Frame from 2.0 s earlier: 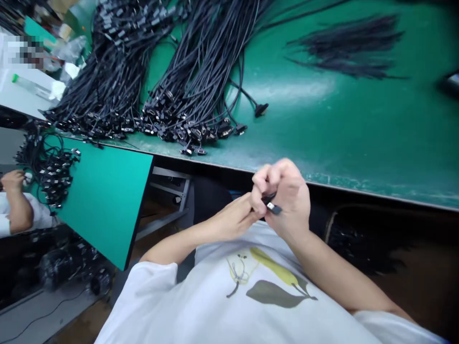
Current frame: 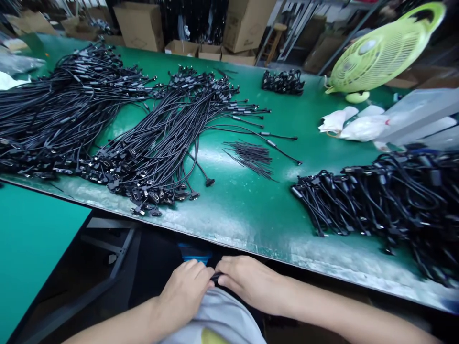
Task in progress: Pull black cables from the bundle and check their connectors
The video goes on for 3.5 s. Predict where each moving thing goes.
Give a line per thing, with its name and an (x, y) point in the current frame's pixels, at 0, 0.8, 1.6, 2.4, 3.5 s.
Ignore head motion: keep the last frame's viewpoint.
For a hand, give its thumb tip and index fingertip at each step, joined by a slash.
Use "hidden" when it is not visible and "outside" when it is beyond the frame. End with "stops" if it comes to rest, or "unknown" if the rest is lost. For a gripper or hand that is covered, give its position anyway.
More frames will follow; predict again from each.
black cable with connectors: (216, 277) (184, 232) (205, 240) (199, 243) (213, 260)
left hand: (211, 282)/(214, 277) (191, 237)/(192, 250) (207, 235)/(218, 224) (206, 232)/(212, 216) (220, 250)/(223, 223)
right hand: (219, 276)/(224, 284) (260, 146)/(258, 148) (216, 246)/(206, 243) (216, 240)/(216, 248) (216, 237)/(222, 249)

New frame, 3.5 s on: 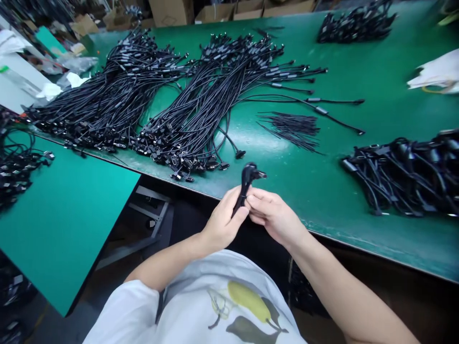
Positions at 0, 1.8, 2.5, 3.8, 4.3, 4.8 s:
black cable with connectors: (243, 194) hidden hidden (342, 187) stops
black cable with connectors: hidden hidden (230, 134) (199, 58) (240, 184) (241, 177)
left hand: (248, 207)/(253, 187) (208, 159)/(209, 157) (182, 156)/(188, 154) (96, 162)/(107, 177) (221, 213)/(230, 211) (166, 165)/(184, 156)
right hand: (245, 196)/(251, 209) (306, 157)/(292, 148) (233, 125)/(237, 126) unknown

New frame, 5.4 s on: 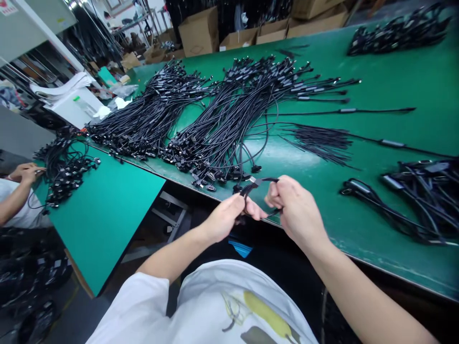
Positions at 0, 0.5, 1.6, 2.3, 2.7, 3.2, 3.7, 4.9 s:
black cable with connectors: (255, 184) (267, 218) (273, 241) (268, 220) (266, 212) (275, 204) (282, 195) (273, 180)
black twist tie: hidden hidden hidden hidden (344, 127) (360, 135) (277, 200) hidden
left hand: (245, 193)/(251, 211) (269, 225)/(267, 233) (271, 245)/(259, 245) (265, 219)/(264, 235) (260, 210)/(263, 226) (275, 203)/(279, 217) (274, 199)/(285, 195) (277, 209)/(272, 174)
right hand: (273, 179)/(271, 198) (284, 186)/(276, 195) (267, 246)/(278, 256) (336, 135)/(328, 139) (355, 128)/(354, 128) (375, 136)/(371, 139) (286, 208)/(277, 208) (273, 191)/(279, 201)

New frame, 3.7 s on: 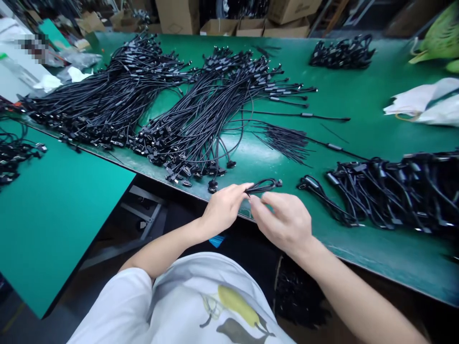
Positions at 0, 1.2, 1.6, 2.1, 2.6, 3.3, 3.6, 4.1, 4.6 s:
black cable with connectors: (326, 201) (326, 201) (326, 201) (326, 201) (326, 201) (326, 201) (325, 191) hidden hidden
black cable with connectors: (252, 190) (245, 176) (250, 185) (248, 222) (247, 203) (353, 196) (349, 191) hidden hidden
left hand: (245, 194)/(255, 190) (247, 203)/(244, 170) (246, 203)/(248, 219) (243, 223)/(258, 227) (248, 208)/(253, 202) (266, 225)/(273, 212) (261, 229)/(271, 224) (257, 224)/(268, 223) (216, 196)/(227, 200)
right hand: (255, 203)/(248, 203) (245, 186)/(250, 196) (248, 188)/(255, 201) (243, 203)/(249, 218) (243, 205)/(252, 225) (333, 199)/(342, 195) (329, 202)/(341, 206) unknown

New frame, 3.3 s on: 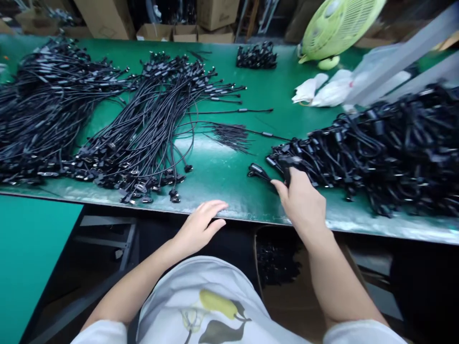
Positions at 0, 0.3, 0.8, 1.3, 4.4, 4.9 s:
black cable with connectors: hidden hidden hidden hidden (188, 178) (180, 207)
left hand: (228, 221)/(233, 206) (226, 225)/(234, 217) (222, 222)/(232, 217) (173, 210)/(186, 209) (94, 228)/(125, 217) (168, 217)/(179, 221)
right hand: (274, 181)/(280, 176) (274, 183)/(282, 184) outside (213, 148)/(213, 150) unknown

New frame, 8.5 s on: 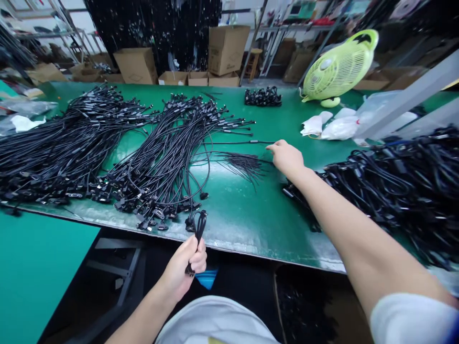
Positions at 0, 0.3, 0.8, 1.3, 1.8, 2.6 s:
black cable with connectors: (197, 239) (195, 244) (198, 250) (210, 236) (216, 232) (234, 222)
black twist tie: hidden hidden (255, 160) (221, 234) (213, 239) hidden
left hand: (198, 235)/(199, 251) (195, 240)/(197, 256) (199, 246)/(201, 261) (213, 235)/(221, 229) (213, 243)/(216, 224) (231, 237)/(224, 216)
right hand: (271, 155)/(265, 154) (264, 158)/(261, 158) (262, 160)/(264, 161) (228, 226)/(229, 223) (217, 257)/(210, 257) (221, 245)/(230, 242)

